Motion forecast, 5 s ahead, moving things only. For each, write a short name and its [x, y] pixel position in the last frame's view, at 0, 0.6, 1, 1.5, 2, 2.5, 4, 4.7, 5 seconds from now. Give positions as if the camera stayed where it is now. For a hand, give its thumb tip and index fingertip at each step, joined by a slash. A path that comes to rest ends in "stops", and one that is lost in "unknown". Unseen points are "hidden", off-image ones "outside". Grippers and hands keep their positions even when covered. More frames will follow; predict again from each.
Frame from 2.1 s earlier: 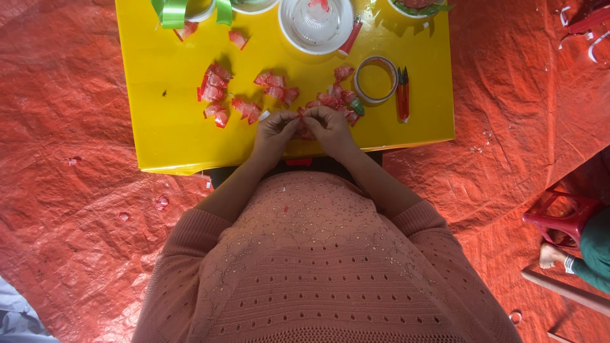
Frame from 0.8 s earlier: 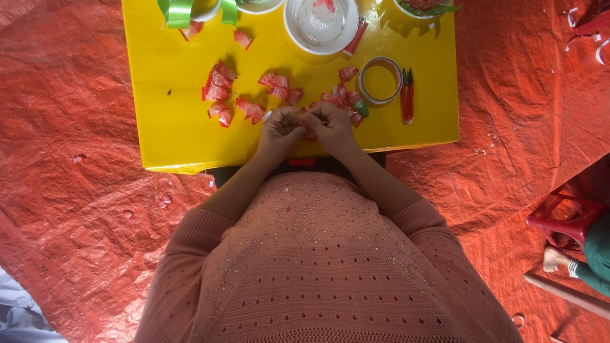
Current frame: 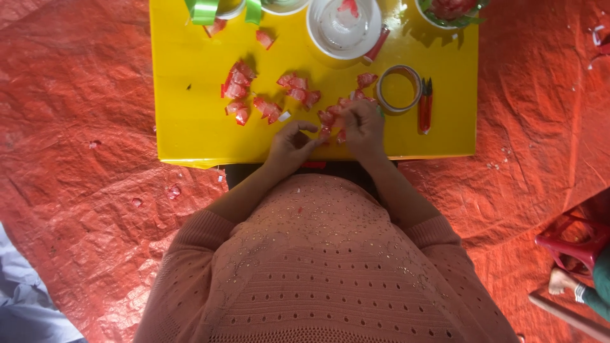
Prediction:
bunch of red and pink ribbon petals: [295, 87] [297, 95] [299, 100] [300, 114] [315, 122] [320, 129] [322, 127] [325, 123] [319, 127]
left hand: [319, 143]/[316, 132] [298, 111]/[307, 96] [303, 109]/[302, 93] [285, 105]/[290, 88] [313, 123]/[313, 105] [313, 127]/[314, 116] [316, 135]/[317, 127] [313, 135]/[317, 125] [314, 126]/[318, 124]
right hand: [343, 107]/[344, 121] [372, 92]/[370, 91] [341, 110]/[342, 106] [304, 140]/[315, 111] [320, 126]/[324, 119] [334, 118]/[330, 123] [322, 126]/[322, 120] [328, 123]/[335, 113] [324, 132]/[321, 127]

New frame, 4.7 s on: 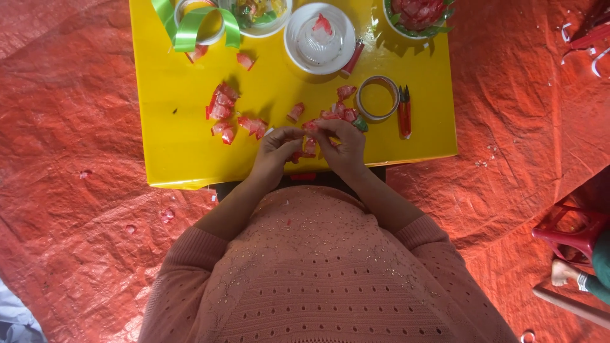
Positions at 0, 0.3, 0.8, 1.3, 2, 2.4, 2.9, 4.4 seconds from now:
bunch of red and pink ribbon petals: [309, 131] [303, 136] [307, 139] [304, 135] [297, 131] [295, 131] [297, 138] [303, 133]
left hand: [300, 144]/[303, 134] [299, 136]/[303, 134] [306, 141]/[307, 135] [309, 143]/[307, 127] [296, 137]/[281, 111] [295, 142]/[293, 119] [300, 148]/[295, 135] [296, 137]/[295, 120]
right hand: [311, 131]/[318, 121] [308, 141]/[305, 136] [317, 137]/[313, 132] [315, 135]/[314, 129] [316, 132]/[314, 128] [305, 141]/[306, 126] [298, 146]/[295, 122] [310, 139]/[306, 125]

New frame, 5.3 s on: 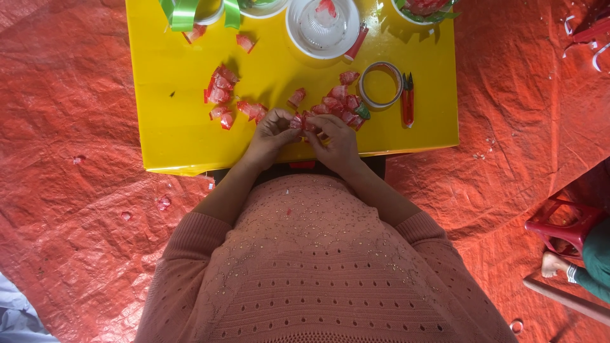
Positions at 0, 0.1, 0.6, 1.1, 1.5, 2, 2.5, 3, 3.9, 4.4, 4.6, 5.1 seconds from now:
bunch of red and pink ribbon petals: [302, 124] [301, 124] [300, 123] [300, 123] [298, 125] [298, 127] [289, 121] [294, 124] [299, 127] stops
left hand: [298, 130]/[291, 118] [298, 131]/[292, 119] [296, 128]/[291, 116] [307, 133]/[302, 110] [303, 134]/[302, 115] [300, 136]/[301, 117] [292, 131]/[293, 109] [296, 129]/[297, 118] [301, 130]/[303, 123] stops
right hand: [305, 131]/[306, 118] [306, 132]/[305, 115] [312, 131]/[307, 119] [312, 132]/[306, 116] [310, 133]/[303, 117] [315, 133]/[306, 119] [319, 127]/[313, 113] [315, 127]/[312, 116] [310, 126]/[308, 123] [311, 130]/[307, 127] [311, 129]/[308, 127] [307, 127]/[308, 128]

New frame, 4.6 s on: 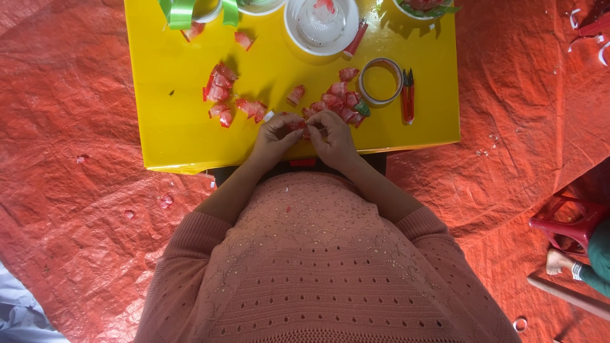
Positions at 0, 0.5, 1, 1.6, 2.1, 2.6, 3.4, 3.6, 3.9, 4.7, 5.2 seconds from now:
bunch of red and pink ribbon petals: [300, 126] [301, 127] [303, 126] [297, 117] [299, 119] [302, 123] [304, 124] [303, 123] [307, 123] [288, 117] [290, 119]
left hand: [304, 131]/[303, 121] [301, 128]/[302, 121] [307, 134]/[304, 122] [299, 126]/[297, 121] [300, 127]/[299, 122] [302, 131]/[302, 124] [307, 132]/[305, 127] [309, 134]/[307, 126] [308, 135]/[306, 125] [292, 128]/[284, 104] [295, 128]/[287, 112]
right hand: [310, 127]/[308, 125] [306, 125]/[307, 125] [309, 118]/[308, 124] [370, 135]/[368, 132] [316, 130]/[314, 124] [308, 114]/[310, 114] [310, 116]/[310, 117] [320, 112]/[318, 114] [305, 129]/[309, 116] [330, 93]/[326, 91] [302, 130]/[300, 120]

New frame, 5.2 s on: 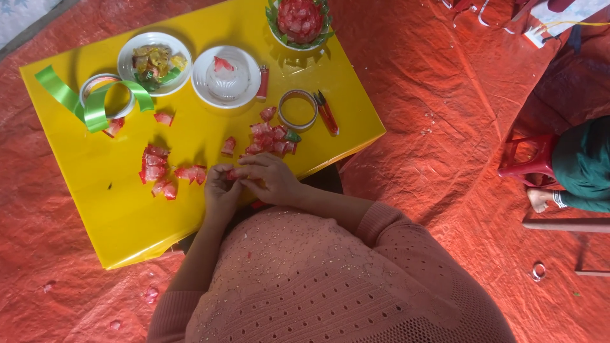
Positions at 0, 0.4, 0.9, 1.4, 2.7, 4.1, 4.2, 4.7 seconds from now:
bunch of red and pink ribbon petals: [232, 174] [234, 174] [243, 177] stops
left hand: [243, 179]/[230, 168] [243, 184]/[227, 159] [246, 184]/[232, 165] [249, 186]/[237, 165] [245, 178]/[245, 175] [246, 183]/[234, 166] [242, 179]/[236, 166] [246, 182]/[238, 169]
right hand: [242, 181]/[235, 173] [244, 184]/[235, 173] [244, 192]/[240, 172] [247, 181]/[244, 175] [258, 159]/[254, 164] [250, 177]/[248, 173] [248, 181]/[245, 175] [252, 183]/[248, 168]

